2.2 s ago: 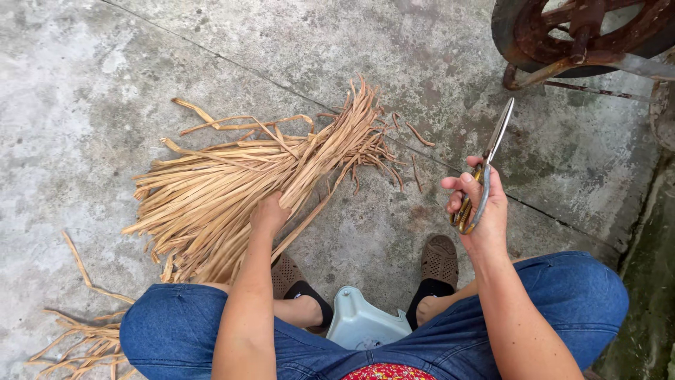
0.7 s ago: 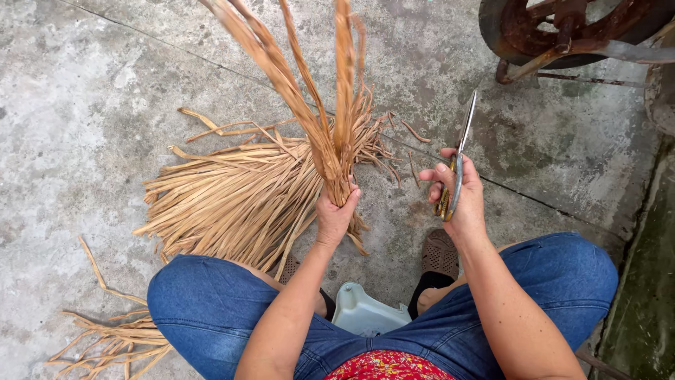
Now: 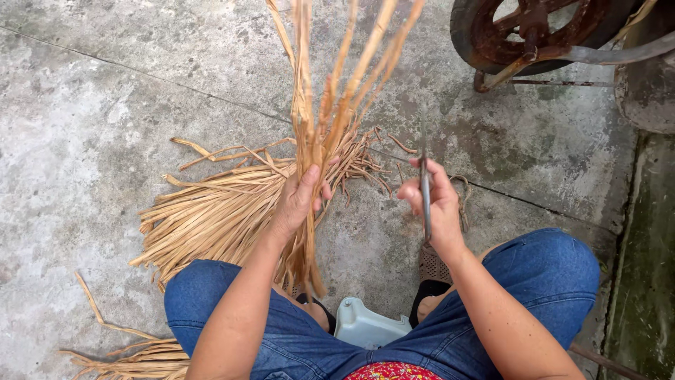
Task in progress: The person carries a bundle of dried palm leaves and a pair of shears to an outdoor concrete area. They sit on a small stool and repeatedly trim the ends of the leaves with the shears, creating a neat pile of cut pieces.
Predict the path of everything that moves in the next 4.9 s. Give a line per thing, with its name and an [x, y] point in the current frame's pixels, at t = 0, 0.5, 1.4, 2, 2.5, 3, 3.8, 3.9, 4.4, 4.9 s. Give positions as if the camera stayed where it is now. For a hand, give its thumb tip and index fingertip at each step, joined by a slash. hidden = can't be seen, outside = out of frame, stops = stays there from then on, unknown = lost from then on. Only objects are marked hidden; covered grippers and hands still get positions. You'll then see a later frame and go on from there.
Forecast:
metal shears: [425, 177] [388, 189] [389, 188] [391, 189] [379, 202] stops
handful of dried palm leaves: [313, 148] [330, 160] [329, 163] [330, 167] [327, 168] [332, 168] [329, 162] [331, 163] [342, 167] [338, 168]
left hand: [314, 166]/[334, 166] [327, 178]/[342, 197] [333, 183]/[334, 198] [336, 188]/[336, 198] [324, 177]/[336, 201] [333, 182]/[342, 186] [332, 182]/[333, 180] [332, 181]/[331, 178] [346, 189]/[346, 189] [339, 187]/[343, 189]
right hand: [404, 189]/[411, 162] [377, 217]/[384, 183] [378, 216]/[389, 182] [380, 217]/[394, 183] [372, 231]/[380, 194] [372, 226]/[380, 195] [376, 224]/[381, 194] [376, 224]/[382, 193] [375, 224]/[382, 195] [373, 224]/[379, 198]

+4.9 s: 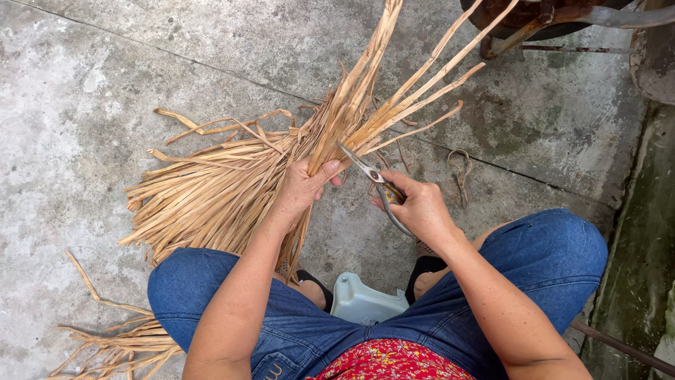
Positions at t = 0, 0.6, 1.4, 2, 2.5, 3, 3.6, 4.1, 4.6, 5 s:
metal shears: [378, 179] [437, 166] [412, 179] [437, 156] [447, 146] [430, 164] [434, 158] [429, 161] stops
handful of dried palm leaves: [335, 142] [264, 148] [255, 173] [253, 182] [261, 187] [257, 192] [274, 202] [286, 221] stops
left hand: [337, 163]/[341, 165] [277, 173]/[277, 178] [249, 214]/[247, 218] [244, 225]/[241, 229] [246, 232]/[244, 233] [245, 231]/[241, 234] [256, 237]/[243, 251] [258, 252]/[250, 265] [255, 243]/[258, 248] [259, 250]/[243, 266]
right hand: [373, 203]/[380, 174] [421, 169]/[424, 152] [402, 196]/[397, 174] [425, 170]/[422, 152] [430, 165]/[430, 147] [422, 186]/[419, 168] [420, 174]/[419, 160] [423, 185]/[411, 155] [418, 188]/[416, 165] [419, 184]/[415, 159]

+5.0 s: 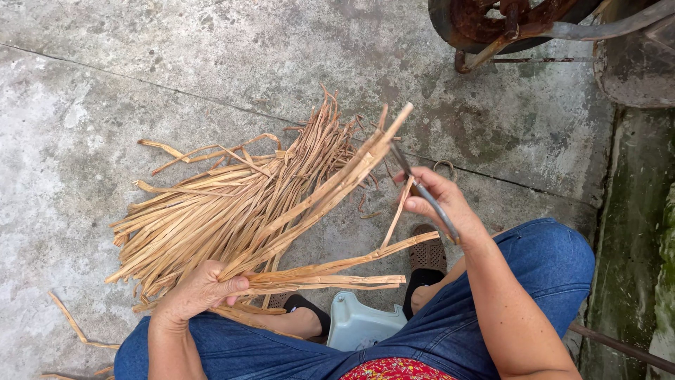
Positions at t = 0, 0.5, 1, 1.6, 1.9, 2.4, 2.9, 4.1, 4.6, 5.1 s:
metal shears: [415, 184] [414, 187] [429, 170] [449, 152] [430, 150] [427, 172] [426, 153] [422, 176] stops
handful of dried palm leaves: [274, 248] [281, 251] [274, 249] [256, 211] [72, 240] outside outside outside stops
handful of dried palm leaves: hidden hidden hidden hidden hidden hidden hidden [289, 221] [289, 228] [263, 173]
left hand: [248, 281]/[233, 299] [257, 282]/[237, 302] [253, 278]/[237, 296] [251, 261]/[251, 246] [84, 220]/[96, 211] outside [184, 346]/[167, 362] [293, 246]/[275, 225] [287, 251]/[280, 244] [267, 200]/[265, 187]
right hand: [402, 205]/[397, 180] [405, 213]/[401, 188] [420, 193]/[415, 164] [434, 164]/[432, 156] [418, 161]/[416, 153] [421, 155]/[420, 151] [415, 164]/[417, 160] [409, 190]/[409, 177] stops

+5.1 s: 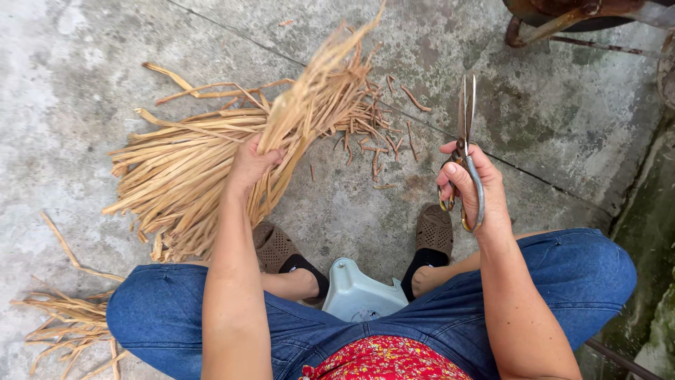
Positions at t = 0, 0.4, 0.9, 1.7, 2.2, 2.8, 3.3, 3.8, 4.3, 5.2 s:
metal shears: [462, 152] [463, 151] [468, 151] [462, 156] [424, 173] [424, 173] [420, 174] [444, 168] [440, 173] [452, 161]
handful of dried palm leaves: [283, 121] [217, 112] [260, 140] [319, 94] [348, 119] [341, 114] [352, 118] [373, 133] [389, 149] [374, 137]
left hand: [283, 151]/[282, 137] [258, 134]/[248, 120] [301, 150]/[286, 134] [322, 118]/[333, 126] [363, 139]/[369, 148] [359, 137]/[357, 144] [369, 146]/[366, 157] [365, 149]/[357, 165] [384, 175]/[377, 142] [359, 158]/[348, 143]
right hand: [446, 165]/[445, 151] [446, 163]/[445, 150] [451, 162]/[447, 150] [441, 170]/[444, 150] [408, 201]/[419, 164] [409, 198]/[424, 163] [407, 202]/[421, 167] [425, 195]/[437, 161] [422, 196]/[432, 164] [430, 187]/[447, 159]

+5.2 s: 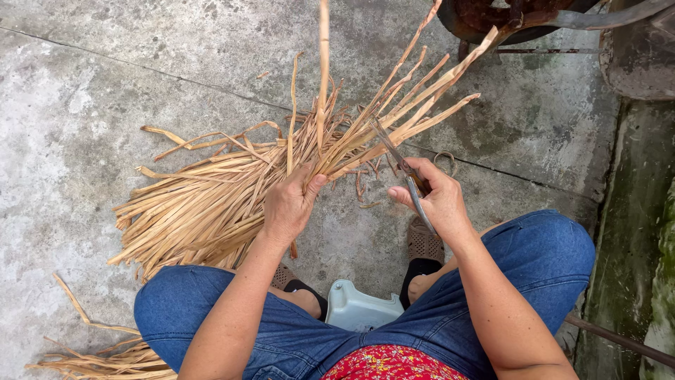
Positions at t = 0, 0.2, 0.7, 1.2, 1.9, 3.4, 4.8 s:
metal shears: [404, 169] [405, 167] [404, 167] [400, 173] [429, 171] [425, 167] [396, 184]
handful of dried palm leaves: [335, 158] [335, 158] [339, 166] [340, 168] [287, 158] [292, 169] [276, 164]
left hand: [322, 178]/[315, 167] [321, 176]/[315, 159] [327, 183]/[324, 163] [327, 188]/[324, 166] [283, 179]/[285, 189] [282, 196]/[282, 190] [271, 187]/[275, 189]
right hand: [388, 194]/[401, 168] [389, 193]/[404, 169] [389, 192]/[407, 158] [386, 196]/[401, 166] [405, 178]/[416, 155] [406, 189]/[417, 162] [383, 206]/[384, 184]

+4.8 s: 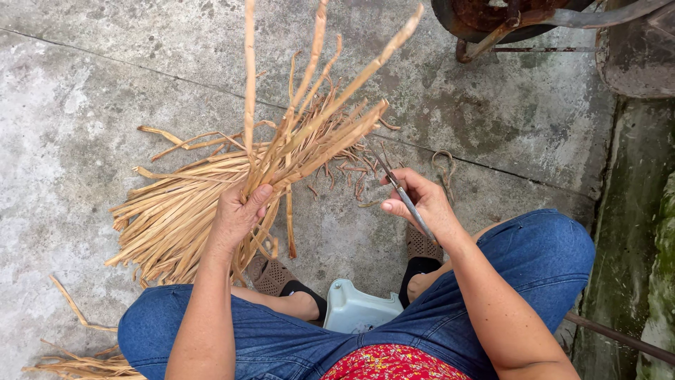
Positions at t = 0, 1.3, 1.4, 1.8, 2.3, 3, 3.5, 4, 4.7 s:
metal shears: [394, 183] [407, 172] [404, 171] [402, 175] [432, 159] [436, 156] [433, 160] [461, 149] [440, 154]
handful of dried palm leaves: [274, 164] [310, 178] [310, 178] [310, 184] [309, 182] [307, 183] [314, 192] [285, 176] [268, 167]
left hand: [269, 187]/[273, 188] [295, 202]/[291, 186] [297, 203]/[293, 189] [296, 206]/[292, 189] [290, 207]/[283, 187] [282, 206]/[274, 186] [287, 215]/[281, 196] [269, 204]/[264, 190] [268, 198]/[258, 177]
right hand: [382, 205]/[383, 183] [391, 196]/[398, 175] [390, 196]/[395, 174] [387, 198]/[394, 176] [410, 178]/[419, 158] [419, 167]/[422, 160] [419, 174]/[416, 153] [442, 157]/[442, 149] [418, 167]/[421, 157]

